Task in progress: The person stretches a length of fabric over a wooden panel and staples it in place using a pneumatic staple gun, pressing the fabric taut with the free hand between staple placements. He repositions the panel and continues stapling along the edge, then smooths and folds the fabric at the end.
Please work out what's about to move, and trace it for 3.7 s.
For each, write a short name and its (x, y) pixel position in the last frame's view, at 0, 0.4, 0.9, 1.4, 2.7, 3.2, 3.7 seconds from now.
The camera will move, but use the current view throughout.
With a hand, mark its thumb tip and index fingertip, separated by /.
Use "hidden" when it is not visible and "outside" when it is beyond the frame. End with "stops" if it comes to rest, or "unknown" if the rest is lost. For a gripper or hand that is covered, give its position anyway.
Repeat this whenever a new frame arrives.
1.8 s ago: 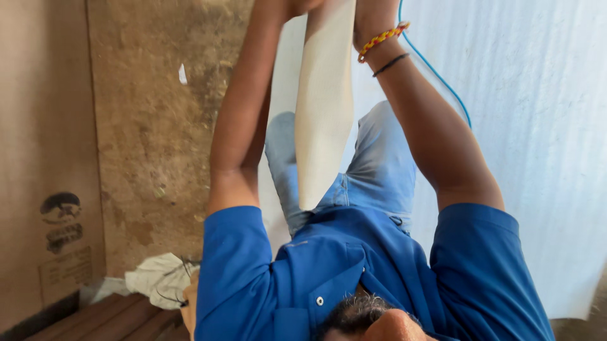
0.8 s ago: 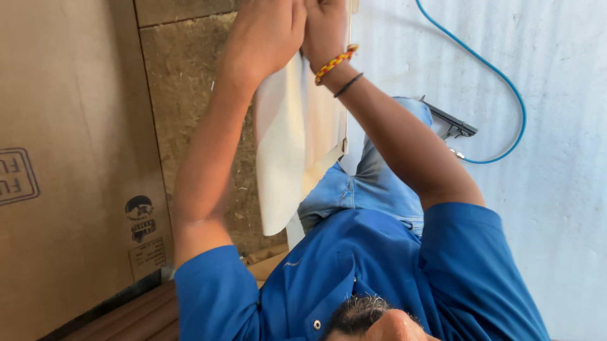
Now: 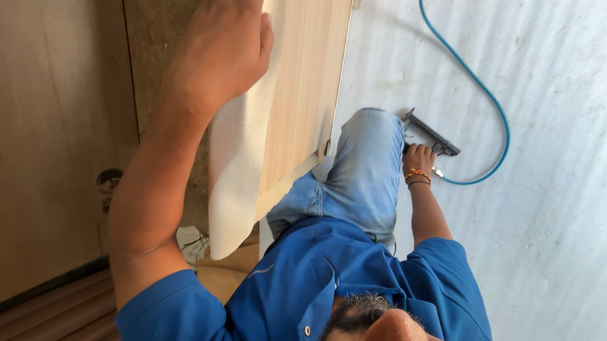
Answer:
cream upholstery fabric: (239, 137) (234, 125) (225, 127) (225, 128) hidden hidden (317, 93)
light wooden panel: (299, 95) (297, 85) (286, 94) (287, 89) hidden hidden (315, 87)
pneumatic staple gun: (425, 138) (417, 96) outside (337, 1) (421, 156) (409, 182) (409, 182)
left hand: (264, 19)/(256, 1) (256, 19)/outside (248, 21)/outside (250, 23)/outside unknown
right hand: (403, 150)/(412, 142) (409, 109)/(420, 95) (352, 8)/(361, 6) (347, 7)/(357, 9) (413, 161)/(415, 150) unknown

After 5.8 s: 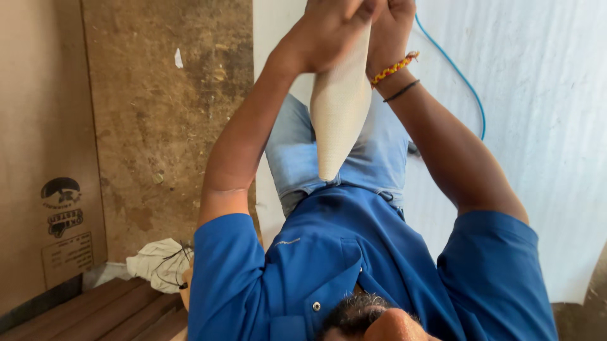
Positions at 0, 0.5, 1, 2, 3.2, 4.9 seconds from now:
cream upholstery fabric: (340, 95) (328, 72) (296, 101) (268, 94) (259, 105) (317, 92)
light wooden panel: (341, 81) (331, 62) (327, 87) (323, 49) (310, 72) (322, 77)
pneumatic staple gun: (413, 149) (413, 149) (413, 149) (411, 123) (359, 9) (407, 131)
right hand: outside/(361, 5) outside outside (398, 139)/(406, 132) (359, 34)/(363, 29) (361, 68)/(359, 45)

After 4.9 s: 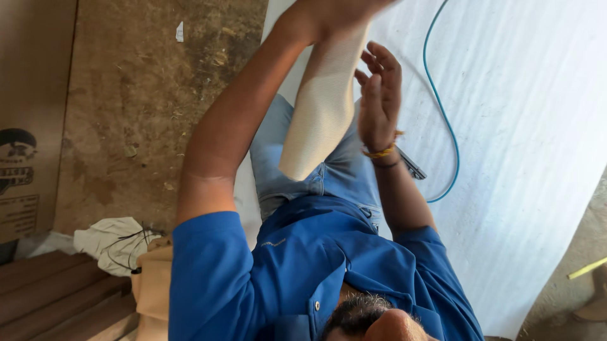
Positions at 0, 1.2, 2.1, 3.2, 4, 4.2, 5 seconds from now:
cream upholstery fabric: (324, 95) (350, 63) (316, 49) (327, 49) (340, 23) (331, 51) (344, 33)
light wooden panel: (332, 81) (355, 47) (323, 30) (335, 37) (345, 23) (340, 40) (352, 23)
left hand: outside (319, 59)/(330, 8) (285, 56)/(291, 2) (292, 24)/outside (332, 79)/(330, 19) (296, 57)/outside (338, 45)/outside
right hand: (375, 80)/(377, 56) (354, 71)/(365, 37) (306, 73)/(336, 27) (363, 43)/(345, 53) (357, 51)/(344, 60) (355, 52)/(345, 68) (349, 51)/(336, 58)

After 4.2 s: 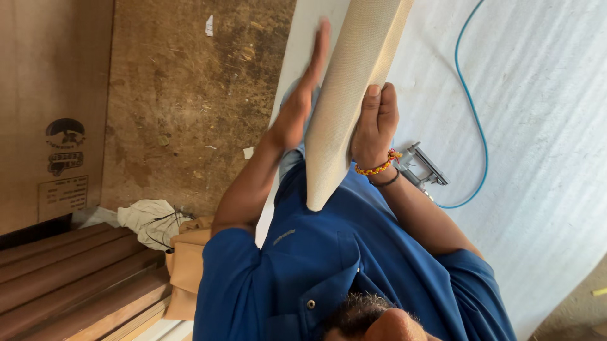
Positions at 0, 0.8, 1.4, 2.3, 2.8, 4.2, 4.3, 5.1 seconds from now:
cream upholstery fabric: (351, 85) (361, 76) (351, 66) (335, 98) (341, 112) (318, 109) (317, 111) (331, 90)
light wooden panel: (360, 76) (369, 67) (363, 54) (370, 67) (372, 87) (354, 83) (356, 75) (373, 70)
pneumatic staple gun: (419, 167) (419, 167) (419, 167) (419, 167) (414, 165) (441, 53) (453, 52) (446, 85)
left hand: (315, 102)/(324, 43) (356, 94)/(360, 38) outside (342, 100)/(367, 48) (336, 106)/(362, 53) (313, 90)/(341, 50) (311, 88)/(342, 43) (331, 97)/(349, 26)
right hand: (374, 89)/(364, 101) (368, 88)/(355, 93) (378, 82)/(363, 93) (354, 95)/(347, 101) (398, 180)/(412, 171) (415, 78)/(419, 67) (421, 79)/(427, 63) (437, 106)/(449, 94)

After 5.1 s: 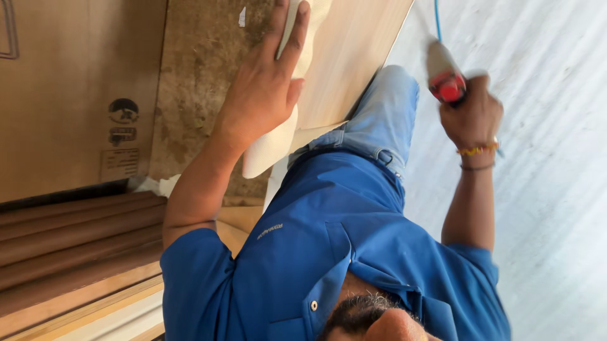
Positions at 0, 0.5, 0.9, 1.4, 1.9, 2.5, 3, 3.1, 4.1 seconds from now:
cream upholstery fabric: (296, 76) (323, 64) (350, 39) (351, 69) (365, 97) (324, 102) (342, 81) (342, 76) (333, 68)
light wooden panel: (346, 57) (336, 42) (353, 24) (355, 59) (370, 83) (322, 88) (346, 75) (345, 71) (339, 60)
pneumatic staple gun: (446, 76) (449, 178) (428, 177) stops
left hand: (302, 84)/(299, 10) (272, 49)/(298, 1) (319, 62)/(340, 13) (336, 73)/(354, 39) (368, 98)/(394, 43) (323, 141)/(354, 129) (340, 172)/(343, 148) (343, 172)/(353, 154) (369, 181)/(409, 142)
right hand: (448, 101)/(462, 87) (428, 169)/(434, 166) (437, 31)/(445, 5) outside outside (353, 192)/(334, 163) (353, 196)/(356, 187) (355, 192)/(363, 176) (355, 196)/(363, 190)

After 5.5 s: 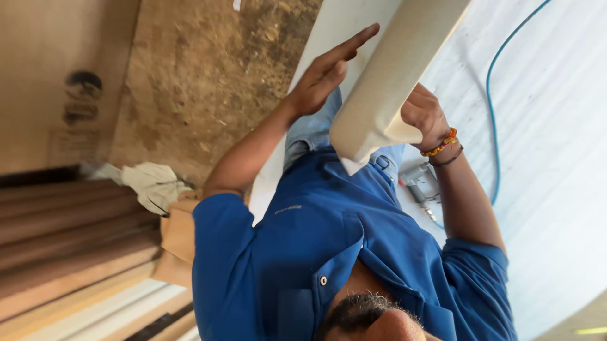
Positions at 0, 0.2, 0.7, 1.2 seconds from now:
cream upholstery fabric: (394, 81) (394, 74) (388, 63) (369, 72)
light wooden panel: (398, 71) (398, 64) (393, 55) (372, 68)
left hand: (348, 70)/(373, 30) (353, 74)/(374, 31) (338, 119)/(347, 64) (365, 126)/(330, 79)
right hand: (386, 120)/(383, 103) (378, 116)/(381, 99) (377, 109)/(374, 93) (371, 94)/(367, 83)

